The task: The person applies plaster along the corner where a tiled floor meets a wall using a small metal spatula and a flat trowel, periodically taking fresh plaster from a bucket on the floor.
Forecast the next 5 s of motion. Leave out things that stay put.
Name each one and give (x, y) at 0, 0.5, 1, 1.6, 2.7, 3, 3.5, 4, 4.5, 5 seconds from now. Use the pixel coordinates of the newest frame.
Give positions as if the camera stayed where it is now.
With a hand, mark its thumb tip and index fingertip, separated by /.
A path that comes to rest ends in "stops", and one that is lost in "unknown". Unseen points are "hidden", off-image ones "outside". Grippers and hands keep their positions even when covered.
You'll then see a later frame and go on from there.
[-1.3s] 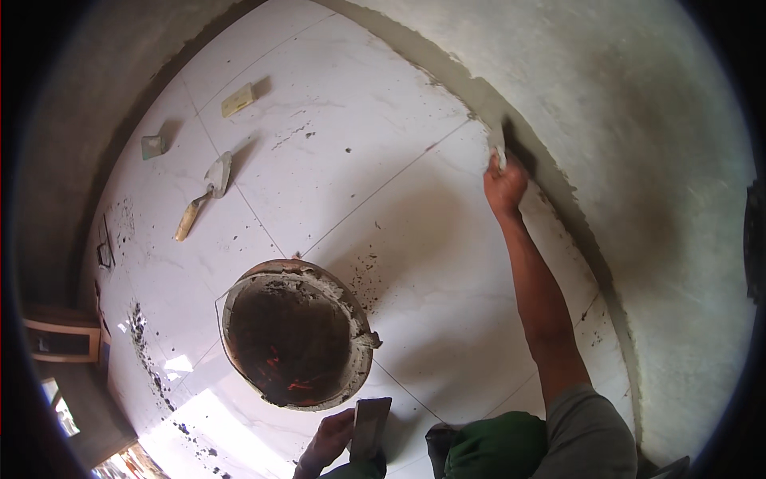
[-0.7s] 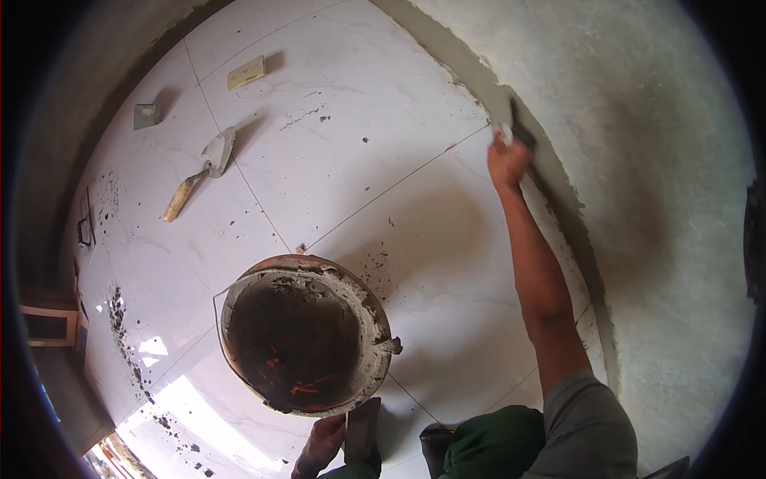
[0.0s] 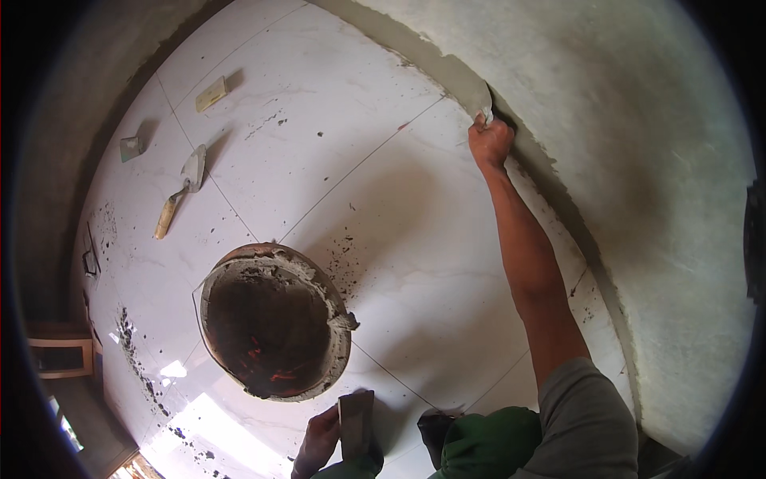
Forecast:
small metal spatula: (482, 103) (521, 150) (552, 194) (579, 295) (486, 398) (562, 331) (593, 268) (593, 273) (607, 254) (593, 252)
flat rectangular trowel: (356, 424) (363, 425) (388, 426) (403, 422) (462, 343) (491, 389) (446, 399) (460, 403) (456, 406) (459, 412)
left hand: (350, 420)/(355, 405) (358, 424)/(363, 405) (378, 445)/(382, 400) (404, 425)/(409, 398) (447, 357)/(465, 333) (481, 382)/(495, 367) (442, 396)/(454, 378) (454, 401)/(464, 381) (450, 401)/(462, 385) (469, 426)/(448, 383)
right hand: (478, 116)/(482, 126) (519, 162)/(521, 173) (550, 206)/(551, 211) (577, 307)/(574, 308) (499, 415)/(505, 402) (552, 359)/(576, 345) (592, 284)/(591, 280) (593, 288)/(594, 287) (610, 272)/(611, 271) (601, 266)/(600, 263)

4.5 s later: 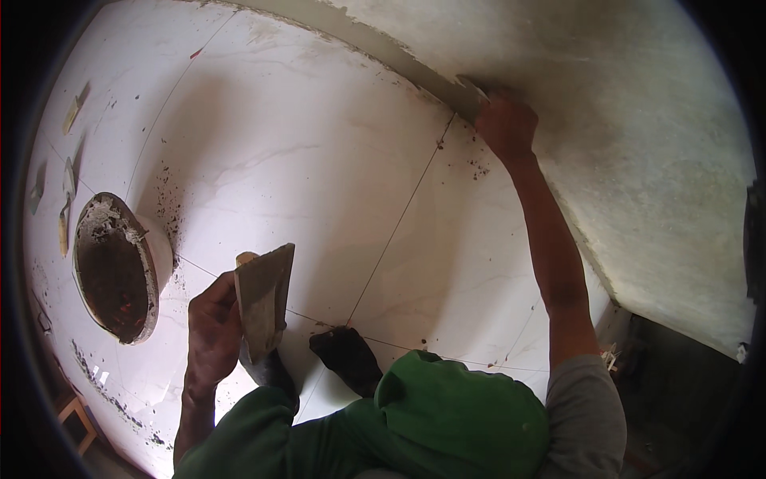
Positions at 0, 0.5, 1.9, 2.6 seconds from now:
small metal spatula: (473, 91) (452, 93) (416, 72) (479, 134)
flat rectangular trowel: (264, 301) (259, 306) (249, 309) (249, 306)
left hand: (250, 293)/(263, 272) (240, 316)/(259, 275) (242, 304)/(248, 282) (248, 301)/(251, 281)
right hand: (485, 110)/(487, 110) (468, 105)/(468, 104) (412, 88)/(415, 95) (486, 146)/(488, 150)

